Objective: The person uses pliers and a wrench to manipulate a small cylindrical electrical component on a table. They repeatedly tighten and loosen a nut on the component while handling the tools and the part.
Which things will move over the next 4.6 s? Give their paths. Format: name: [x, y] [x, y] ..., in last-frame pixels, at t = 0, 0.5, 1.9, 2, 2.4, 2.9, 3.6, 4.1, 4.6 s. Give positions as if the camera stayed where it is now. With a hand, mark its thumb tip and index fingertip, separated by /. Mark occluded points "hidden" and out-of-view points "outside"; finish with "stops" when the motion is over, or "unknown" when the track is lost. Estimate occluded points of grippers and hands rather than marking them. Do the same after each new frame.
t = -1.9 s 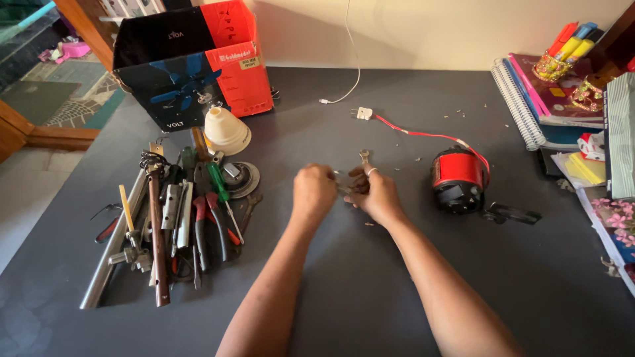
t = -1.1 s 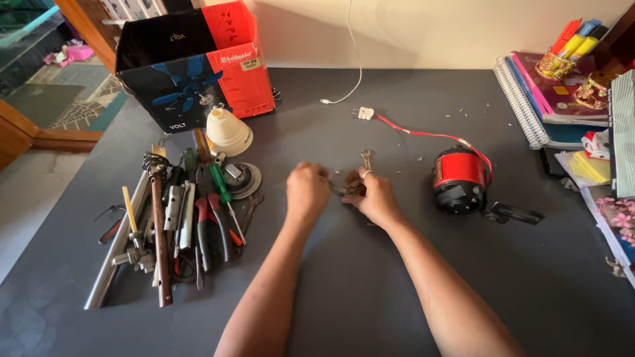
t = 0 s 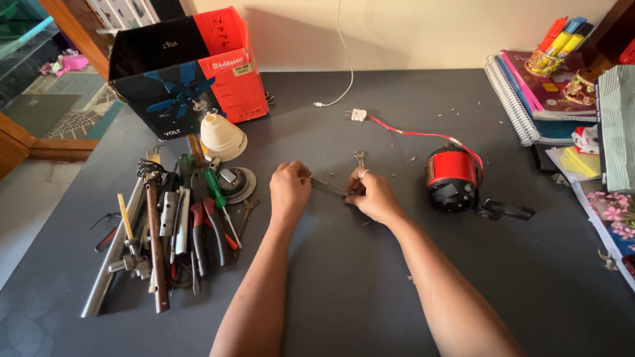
large silver open-end wrench: [328, 188] [337, 190] [334, 189] [334, 188] [332, 186] [333, 188] [335, 190] [340, 192] [343, 190]
left hand: [305, 177]/[306, 171] [320, 181]/[323, 179] [313, 180]/[314, 176] [311, 179]/[312, 174] [310, 169]/[308, 165] [312, 177]/[313, 173] [316, 181]/[316, 178] [329, 183]/[329, 179] [339, 185]/[339, 182]
right hand: [347, 201]/[351, 188] [351, 200]/[354, 188] [351, 201]/[356, 191] [350, 200]/[355, 190] [357, 192]/[350, 182] [348, 193]/[351, 184] [345, 200]/[352, 187] stops

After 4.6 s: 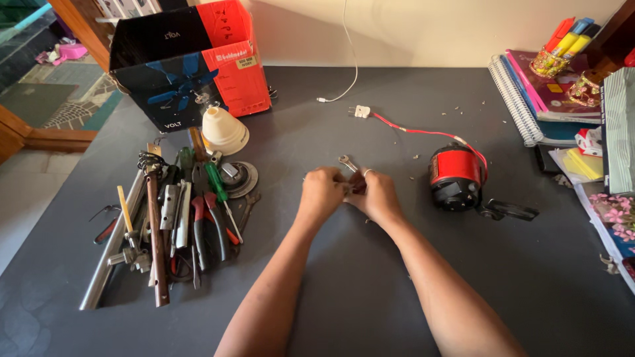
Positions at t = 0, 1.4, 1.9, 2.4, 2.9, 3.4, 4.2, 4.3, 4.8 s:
left hand: [341, 182]/[341, 179] [339, 182]/[340, 176] [333, 181]/[333, 178] [313, 175]/[315, 173] [338, 187]/[340, 182] [340, 188]/[342, 180] [336, 188]/[342, 186] [338, 188]/[343, 185] [317, 177]/[325, 170]

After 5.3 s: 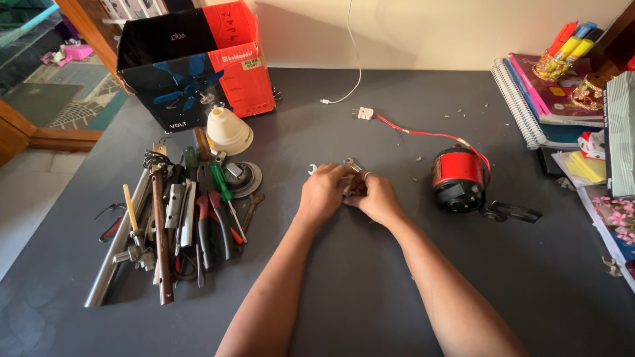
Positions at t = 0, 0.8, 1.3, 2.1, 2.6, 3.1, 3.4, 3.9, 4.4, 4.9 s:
large silver open-end wrench: [337, 185] [350, 184] [350, 182] [345, 178] [351, 180] [358, 180] [358, 180] [357, 178] [360, 181] [354, 179]
small crumpled brownish rag: [343, 181] [346, 182] [347, 183] [345, 181] [349, 182] hidden hidden hidden hidden [331, 186]
left hand: [347, 181]/[350, 168] [343, 182]/[352, 174] [348, 178]/[348, 171] [332, 181]/[347, 170] [343, 178]/[349, 171] [354, 186]/[354, 178] [346, 188]/[352, 179] [340, 186]/[347, 174] [347, 187]/[353, 177] [336, 183]/[331, 179]
right hand: [348, 200]/[354, 187] [353, 186]/[357, 184] [356, 180]/[359, 180] [361, 178]/[361, 177] [360, 180]/[360, 178] [359, 178]/[364, 178] [360, 177]/[367, 178] [360, 178]/[368, 178] [365, 176]/[372, 175] [373, 171]/[382, 169]

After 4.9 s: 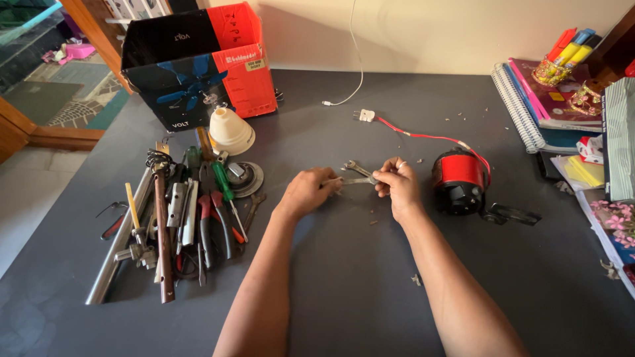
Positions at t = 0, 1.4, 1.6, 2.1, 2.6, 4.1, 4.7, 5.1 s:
large silver open-end wrench: [357, 180] [383, 176] [395, 172] [352, 170] [347, 180] [344, 172] [334, 173] [247, 183]
small crumpled brownish rag: [334, 186] [372, 201] [353, 178] [348, 172] [344, 166] [348, 175] hidden hidden
left hand: [339, 183]/[334, 180] [370, 193]/[369, 205] [352, 177]/[350, 176] [355, 166]/[361, 164] [345, 166]/[348, 173] [341, 166]/[337, 172] [329, 175]/[322, 177] [325, 173]/[320, 173]
right hand: [376, 173]/[385, 171] [382, 161]/[374, 166] [398, 155]/[387, 160] [351, 177]/[346, 193] [344, 187]/[346, 194] [350, 182]/[349, 178] [333, 181]/[346, 187] [259, 194]/[274, 193]

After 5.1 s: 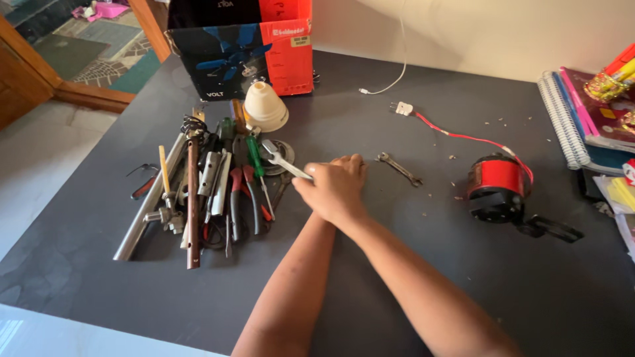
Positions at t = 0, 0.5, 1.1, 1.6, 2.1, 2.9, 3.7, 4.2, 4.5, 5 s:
large silver open-end wrench: [289, 166] [239, 163] [245, 170] stops
small dark steel wrench: [400, 169] [400, 169] [402, 173] [408, 175] [388, 180] [394, 184] [389, 186] [392, 182] [391, 186] [385, 181]
small crumpled brownish rag: hidden hidden [341, 151] [353, 155] [371, 167] hidden [381, 176] [380, 175] [384, 177] [388, 180]
left hand: [366, 166]/[360, 165] [361, 165]/[355, 166] [345, 155]/[343, 142] [355, 159]/[351, 148] [371, 164]/[367, 160] [398, 186]/[401, 182] [380, 176]/[380, 172] [375, 172]/[378, 170] [377, 174]/[380, 171] [399, 191]/[401, 184]
right hand: [300, 178]/[315, 179] [238, 175]/[242, 188] [421, 182]/[427, 174] [418, 186]/[427, 184] [408, 188]/[408, 189] [411, 190]/[408, 188] [410, 192]/[406, 190] [409, 190]/[407, 187] [411, 191]/[405, 186] [401, 187]/[406, 178]

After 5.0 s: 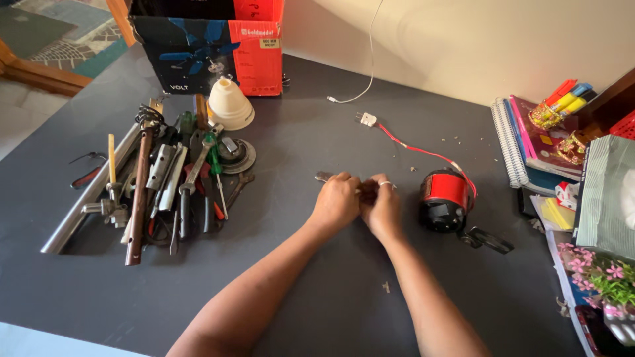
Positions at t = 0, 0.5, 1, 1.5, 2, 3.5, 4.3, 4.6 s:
left hand: [355, 195]/[357, 188] [356, 193]/[357, 188] [347, 187]/[348, 183] [341, 184]/[345, 179] [337, 182]/[339, 178] [328, 180]/[332, 174] [351, 191]/[353, 186] [340, 180]/[339, 176]
right hand: [358, 191]/[363, 182] [355, 196]/[365, 186] [351, 203]/[364, 187] stops

